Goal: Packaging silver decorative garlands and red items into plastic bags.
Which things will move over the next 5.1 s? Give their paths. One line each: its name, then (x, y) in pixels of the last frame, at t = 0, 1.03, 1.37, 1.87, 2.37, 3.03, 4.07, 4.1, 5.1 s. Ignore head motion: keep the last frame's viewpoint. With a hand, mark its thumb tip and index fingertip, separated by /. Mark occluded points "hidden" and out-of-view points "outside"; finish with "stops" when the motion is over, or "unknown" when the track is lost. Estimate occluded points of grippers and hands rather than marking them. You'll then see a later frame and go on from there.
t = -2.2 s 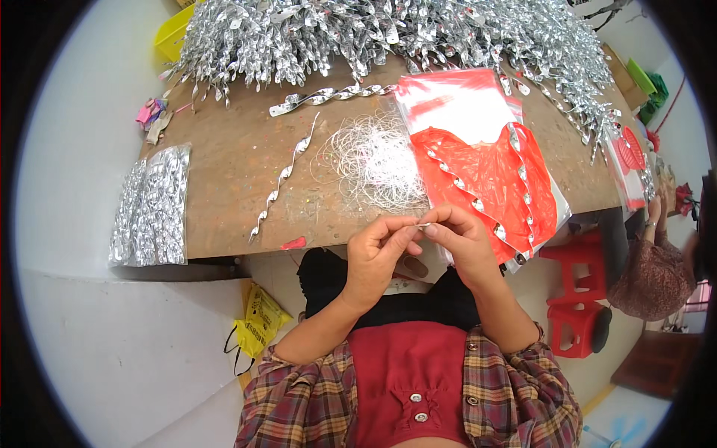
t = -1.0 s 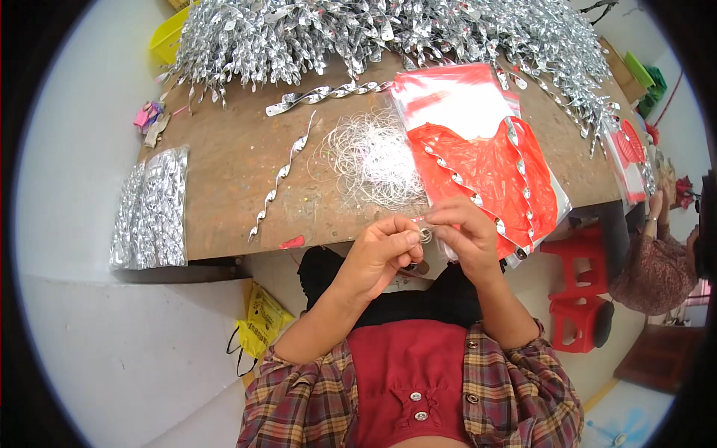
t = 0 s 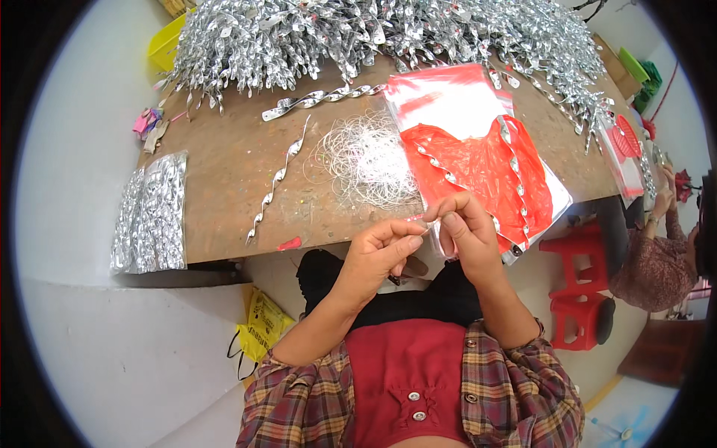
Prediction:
twisted silver foil strip: (397, 278) (312, 197) (306, 179) (314, 187) stops
twisted silver foil strip: (277, 179) (277, 179) (277, 179) (277, 160) (325, 169) (369, 228) (362, 292) (357, 293) (339, 298)
left hand: (414, 240)/(419, 235) (330, 186)/(329, 175) (313, 152)/(307, 136) (270, 167)/(265, 155) (319, 195)/(310, 181) (341, 231)/(340, 206) (380, 274)/(381, 253) (375, 274)/(376, 252) (364, 248)/(363, 217)
right hand: (447, 213)/(443, 214) (491, 176)/(483, 168) (472, 199)/(466, 193) (475, 203)/(470, 198) (512, 200)/(510, 196) (505, 215)/(504, 205) (418, 204)/(418, 198) (414, 202)/(415, 196) (414, 189)/(411, 187)

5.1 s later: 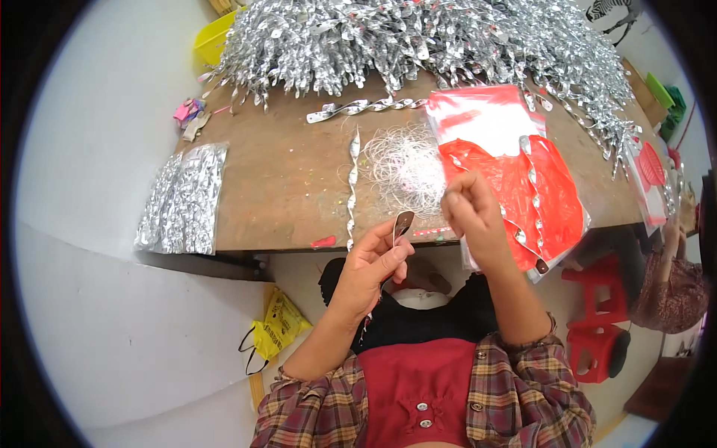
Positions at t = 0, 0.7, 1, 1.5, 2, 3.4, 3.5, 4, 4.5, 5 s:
twisted silver foil strip: (381, 280) (406, 253) (407, 254) (409, 258) (418, 260) (430, 256) (432, 263) (363, 272) (380, 275) (394, 294)
thin silver string: (441, 202) (431, 228) (430, 228) (429, 239) (433, 250) (430, 245) (433, 245) (440, 238) (431, 248) (426, 259)
left hand: (400, 248)/(401, 221) (419, 258)/(417, 228) (419, 259)/(415, 229) (426, 267)/(425, 238) (421, 261)/(428, 241) (421, 246)/(422, 228) (431, 256)/(432, 240) (401, 253)/(397, 250) (388, 275)/(384, 273) (400, 297)/(399, 293)
right hand: (452, 196)/(449, 194) (443, 237)/(438, 214) (443, 237)/(436, 214) (439, 239)/(432, 227) (444, 250)/(435, 237) (438, 240)/(432, 242) (441, 232)/(435, 234) (474, 219)/(469, 221) (467, 220)/(463, 223) (449, 236)/(444, 238)

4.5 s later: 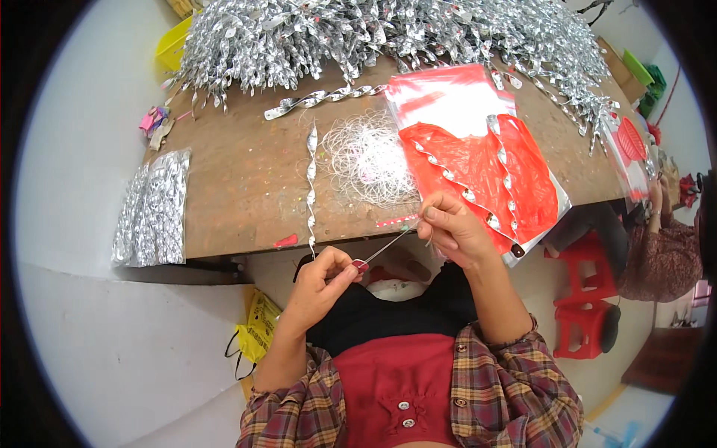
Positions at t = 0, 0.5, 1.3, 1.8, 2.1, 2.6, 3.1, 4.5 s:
twisted silver foil strip: (345, 271) (361, 290) (321, 294) (319, 290) (320, 290) hidden hidden (367, 297)
thin silver string: (394, 240) (390, 252) (391, 251) (390, 246) (390, 248) (390, 253) (397, 257) (395, 251)
left hand: (353, 270)/(349, 269) (367, 293)/(367, 288) (385, 258)/(388, 254) (378, 253)/(386, 245) (382, 252)/(385, 248) (382, 254)/(389, 250) (382, 259)/(386, 254) (381, 259)/(384, 256)
right hand: (430, 207)/(426, 211) (411, 225)/(407, 229) (402, 247)/(399, 239) (398, 249)/(397, 245) (396, 256)/(396, 250) (394, 254)/(398, 245) (401, 255)/(399, 246) (397, 268)/(387, 253)

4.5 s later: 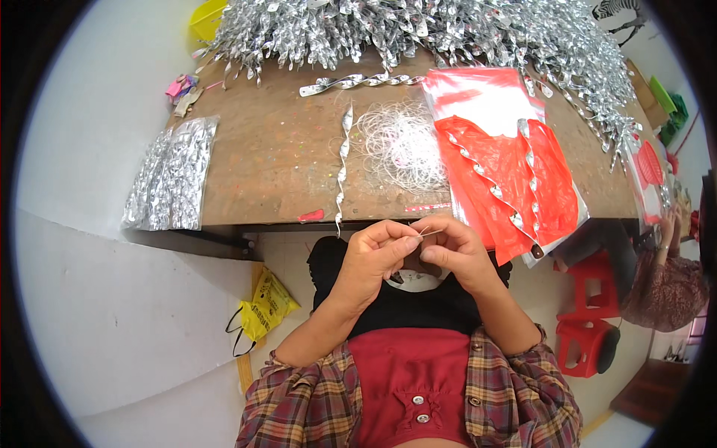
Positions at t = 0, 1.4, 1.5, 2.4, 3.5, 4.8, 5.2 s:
twisted silver foil strip: (394, 277) (323, 185) (325, 184) (315, 174) stops
twisted silver foil strip: (360, 82) (360, 82) (360, 82) (360, 82) (431, 221) (439, 210) (413, 222)
small bunch of twisted silver strips: (369, 80) (369, 80) (369, 80) (369, 80) (435, 222) (456, 211) (443, 190)
thin silver string: (426, 234) (337, 105) (338, 103) hidden hidden hidden hidden
left hand: (411, 241)/(414, 238) (337, 145)/(330, 137) (339, 136)/(330, 127) (318, 93)/(322, 88) (346, 201)/(334, 174) (371, 199)/(362, 169) (410, 200)/(416, 195)
right hand: (426, 251)/(417, 236) (480, 198)/(476, 185) (481, 199)/(477, 189) (494, 239)/(489, 234) (457, 262)/(452, 237) (453, 234)/(440, 221) (437, 226)/(420, 216)

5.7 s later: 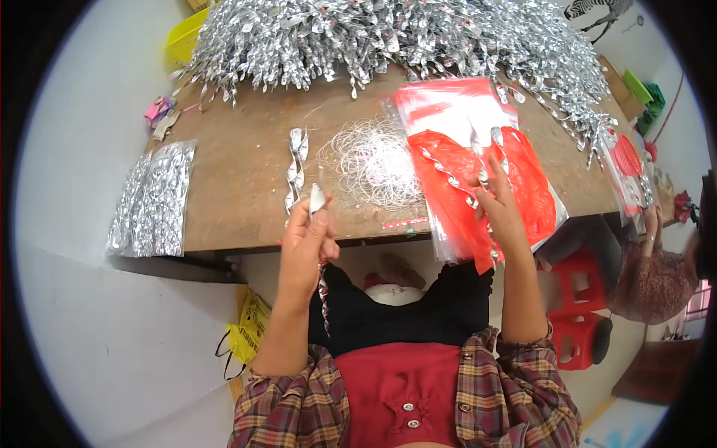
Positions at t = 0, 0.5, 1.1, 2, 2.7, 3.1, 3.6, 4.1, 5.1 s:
twisted silver foil strip: (320, 260) (318, 252) (335, 246) (367, 251) (371, 256) (370, 262) (368, 262) (368, 262) (380, 264)
thin silver string: hidden hidden (364, 194) (390, 221) (388, 226) (387, 231) (382, 229) (381, 229) (382, 249)
left hand: (318, 212)/(328, 198) (319, 229)/(324, 214) (328, 245)/(336, 232) (371, 259)/(368, 227) (371, 265)/(370, 235) (370, 276)/(370, 245) (369, 275)/(369, 245) (368, 275)/(370, 245) (372, 248)/(373, 248)
right hand: (478, 190)/(487, 160) (406, 204)/(403, 201) (374, 201)/(375, 202) (400, 229)/(396, 206) (394, 233)/(390, 213) (393, 243)/(385, 225) (394, 242)/(387, 223) (392, 242)/(385, 219) (389, 249)/(384, 240)

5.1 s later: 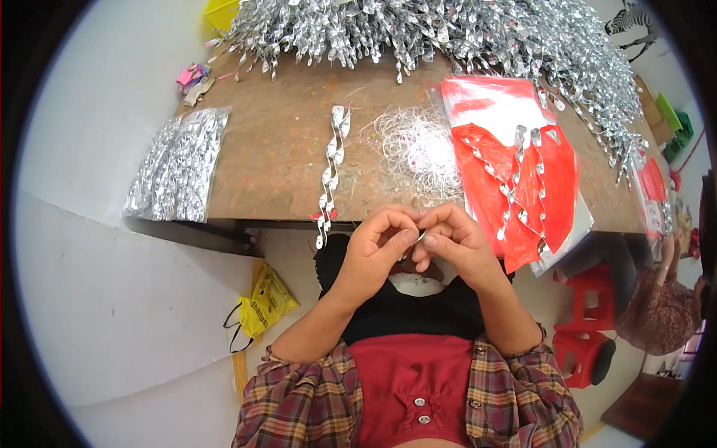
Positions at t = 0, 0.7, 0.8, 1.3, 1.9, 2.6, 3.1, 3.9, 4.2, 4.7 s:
twisted silver foil strip: (406, 252) (379, 252) (380, 248) (375, 253) (402, 265) (361, 263) (367, 260) hidden hidden (419, 272)
thin silver string: (421, 235) (447, 214) (451, 220) (442, 221) (437, 236) (441, 223) (440, 224) (440, 226) (438, 227) (439, 234)
left hand: (411, 233)/(412, 233) (428, 239)/(439, 208) (427, 241)/(441, 209) (409, 254)/(421, 224) (418, 272)/(428, 248) (427, 233)/(428, 232) (432, 235)/(437, 230) stops
right hand: (429, 236)/(423, 226) (468, 195)/(460, 198) (481, 192)/(473, 196) (486, 194)/(476, 196) (458, 213)/(449, 217) (465, 221)/(466, 198) (449, 226)/(446, 220) (446, 234)/(443, 230) (445, 234)/(446, 224) (446, 240)/(444, 231)

